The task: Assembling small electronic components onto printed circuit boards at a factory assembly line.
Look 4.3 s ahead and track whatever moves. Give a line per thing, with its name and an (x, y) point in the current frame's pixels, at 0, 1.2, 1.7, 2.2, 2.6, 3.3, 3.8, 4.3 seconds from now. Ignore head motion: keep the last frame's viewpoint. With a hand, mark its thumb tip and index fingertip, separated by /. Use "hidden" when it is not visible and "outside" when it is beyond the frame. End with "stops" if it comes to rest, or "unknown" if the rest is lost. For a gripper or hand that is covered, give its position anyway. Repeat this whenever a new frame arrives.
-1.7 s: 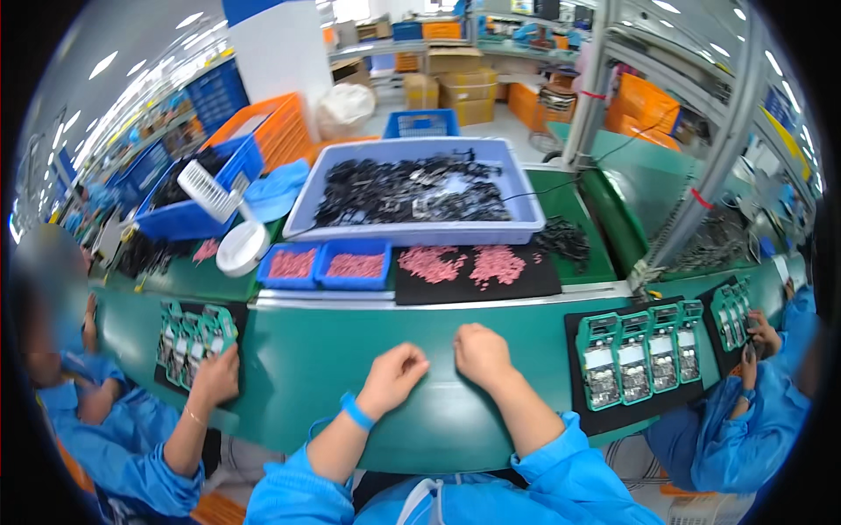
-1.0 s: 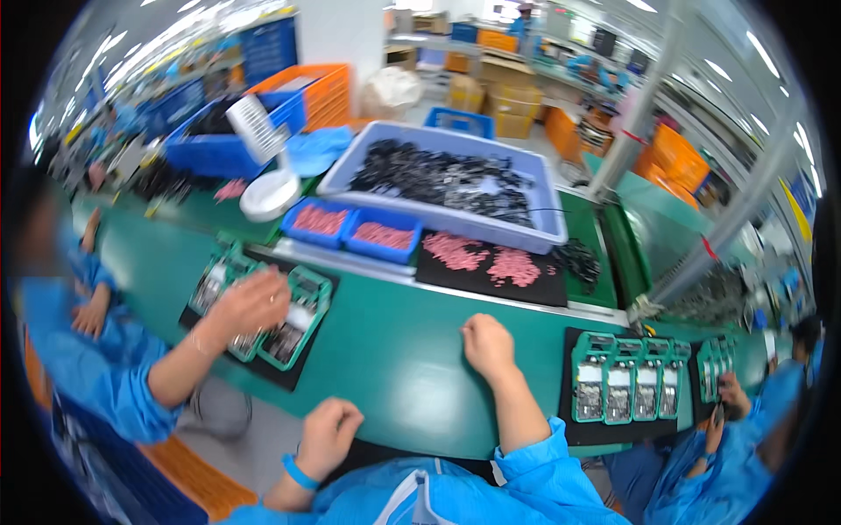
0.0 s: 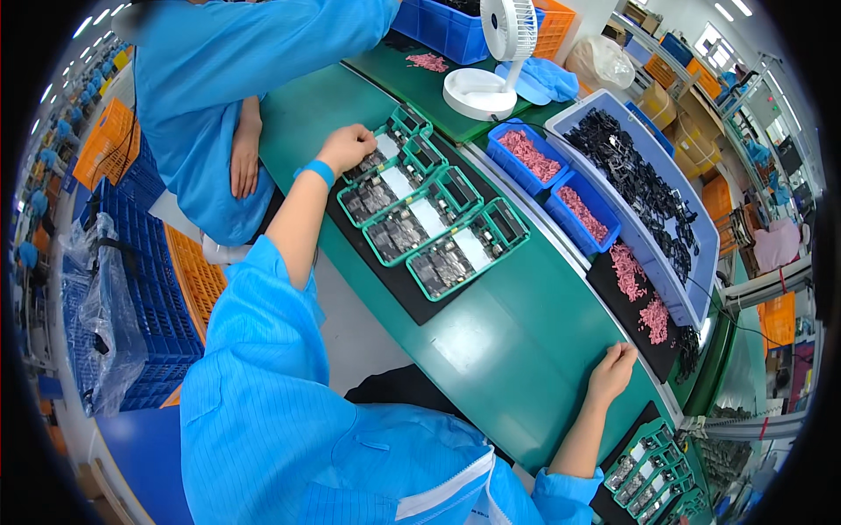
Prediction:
black tray of four green circuit board housings: (420, 217) (532, 367) (529, 357) (535, 369) (541, 374) stops
left hand: (377, 145)/(372, 145) (428, 446)/(427, 444) (570, 290)/(567, 287) (573, 290)/(570, 288) (582, 272)/(576, 271) (626, 298)/(626, 296) (622, 307)/(621, 304) (601, 308)/(599, 305)
right hand: (618, 344)/(618, 348) (618, 368)/(613, 363) (628, 336)/(624, 334) (612, 335)/(614, 333) (625, 322)/(627, 325) (636, 330)/(639, 331) (628, 325)/(629, 326) (623, 333)/(626, 328)

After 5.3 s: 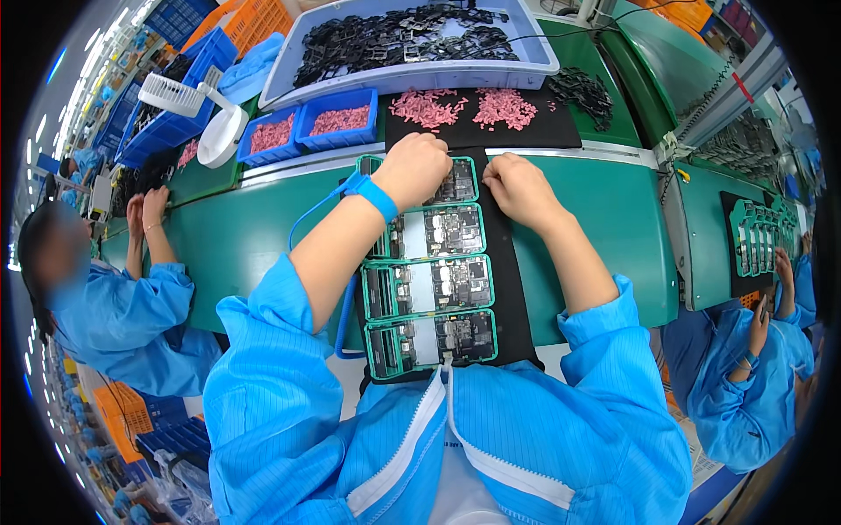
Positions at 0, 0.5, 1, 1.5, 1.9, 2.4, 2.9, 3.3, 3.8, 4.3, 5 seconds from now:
left hand: (437, 172)/(438, 172) (439, 169)/(445, 168) (442, 167)/(445, 163) (478, 126)/(479, 128) (472, 131)/(469, 130) (470, 130)/(468, 128) (468, 131)/(465, 129) (458, 183)/(455, 181) (456, 259)/(454, 258) (455, 258)/(453, 258) (410, 204)/(408, 198)
right hand: (489, 181)/(491, 180) (466, 210)/(467, 207) (479, 222)/(465, 214) (505, 140)/(507, 136) (498, 128)/(498, 126) (515, 138)/(514, 136) (513, 143)/(511, 138) (510, 227)/(513, 225) (511, 228)/(512, 226) (513, 237)/(512, 235) (479, 314)/(482, 311)

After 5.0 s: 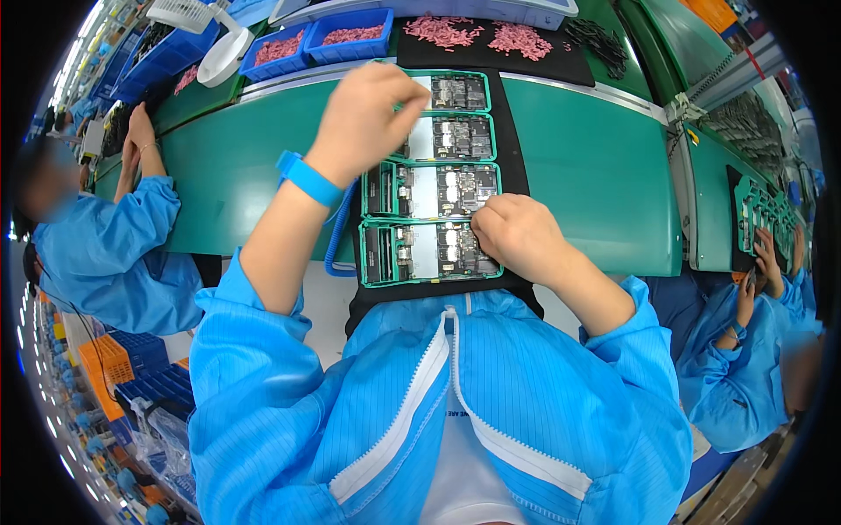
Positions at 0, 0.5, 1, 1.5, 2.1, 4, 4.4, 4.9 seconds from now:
black tray of four green circuit board housings: (436, 171) (436, 171) (453, 176) (474, 190) (670, 204) (673, 196) stops
left hand: (421, 103)/(420, 97) (343, 99)/(341, 98) (344, 100)/(343, 99) (336, 104)/(336, 105) (334, 105)/(333, 106) (506, 113)/(507, 61) (503, 107)/(503, 60) (504, 105)/(505, 67)
right hand: (483, 232)/(487, 228) (505, 248)/(489, 234) (483, 95)/(519, 95) (534, 128)/(552, 118) (722, 240)/(728, 255) (535, 73)/(529, 66) (527, 72)/(517, 63) (528, 74)/(521, 67)

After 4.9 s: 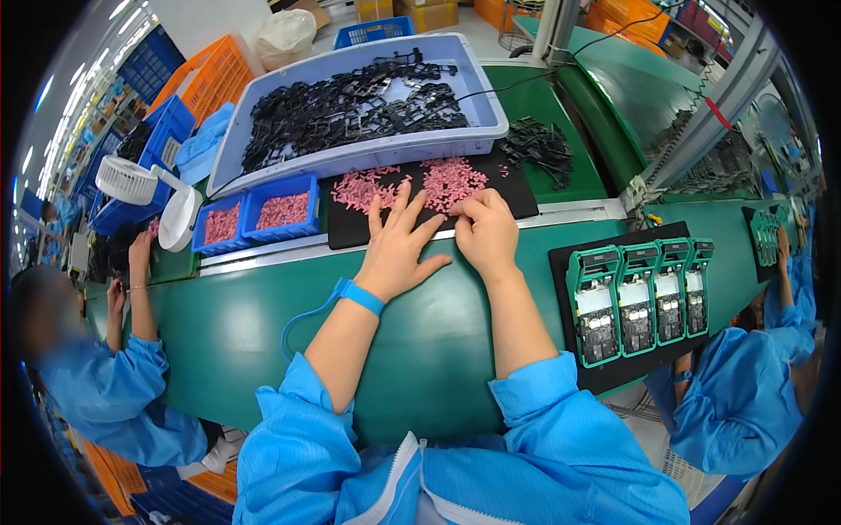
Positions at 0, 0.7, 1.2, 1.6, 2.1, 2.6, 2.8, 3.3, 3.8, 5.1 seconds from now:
left hand: (445, 259)/(440, 217) (427, 231)/(431, 221) (426, 230)/(425, 230) (423, 228)/(421, 226) (413, 253)/(406, 251) (407, 249)/(403, 254) (416, 255)/(411, 258) (424, 259)/(418, 263) (422, 261)/(412, 265) (432, 263)/(428, 265)
right hand: (465, 216)/(457, 211) (451, 218)/(456, 219) (457, 214)/(463, 212) (462, 215)/(467, 218) (442, 209)/(447, 208) (425, 238)/(428, 243) (432, 243)/(435, 249) (441, 250)/(443, 256) (436, 252)/(437, 259) (442, 250)/(444, 249)

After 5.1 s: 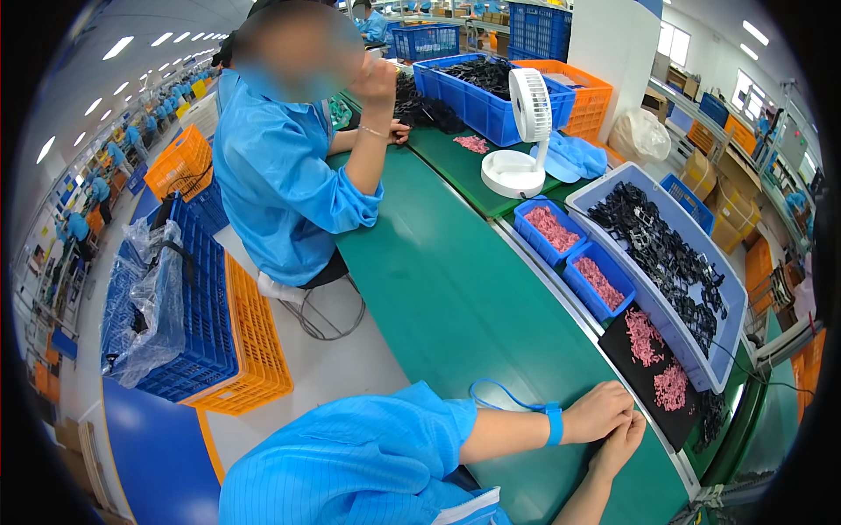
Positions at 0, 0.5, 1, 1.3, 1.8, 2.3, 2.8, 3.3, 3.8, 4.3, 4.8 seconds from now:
left hand: (625, 415)/(621, 413) (624, 408)/(618, 406) (623, 406)/(615, 404) (619, 407)/(612, 406) (611, 402)/(601, 402) (604, 389)/(597, 386) (602, 382)/(595, 379) stops
right hand: (628, 412)/(625, 412) (631, 412)/(624, 413) (635, 411)/(627, 413) (631, 412)/(624, 415) (616, 403)/(612, 401) (612, 396)/(611, 398) stops

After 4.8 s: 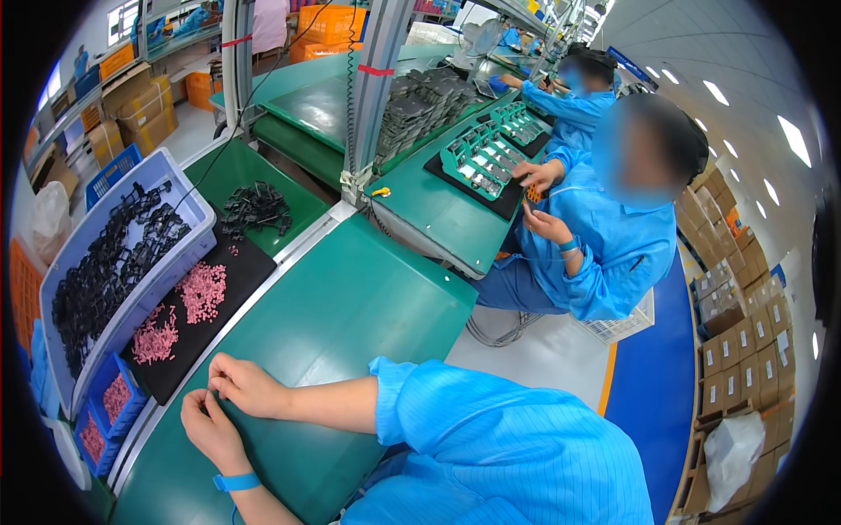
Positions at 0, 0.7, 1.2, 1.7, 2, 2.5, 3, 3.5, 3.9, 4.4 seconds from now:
left hand: (207, 395)/(206, 397) (209, 391)/(209, 391) (217, 398)/(218, 398) (222, 401)/(223, 402) (221, 402)/(221, 401) (216, 397)/(217, 396) (233, 392)/(228, 387) (234, 371)/(234, 372) (230, 353)/(230, 356) (230, 356)/(231, 356)
right hand: (215, 379)/(217, 378) (217, 379)/(220, 376) (219, 381)/(221, 378) (221, 381)/(222, 381) (220, 382)/(222, 381) (218, 382)/(220, 379) (237, 382)/(229, 374) (235, 355)/(237, 354) (230, 341)/(231, 343) (236, 346)/(236, 348)

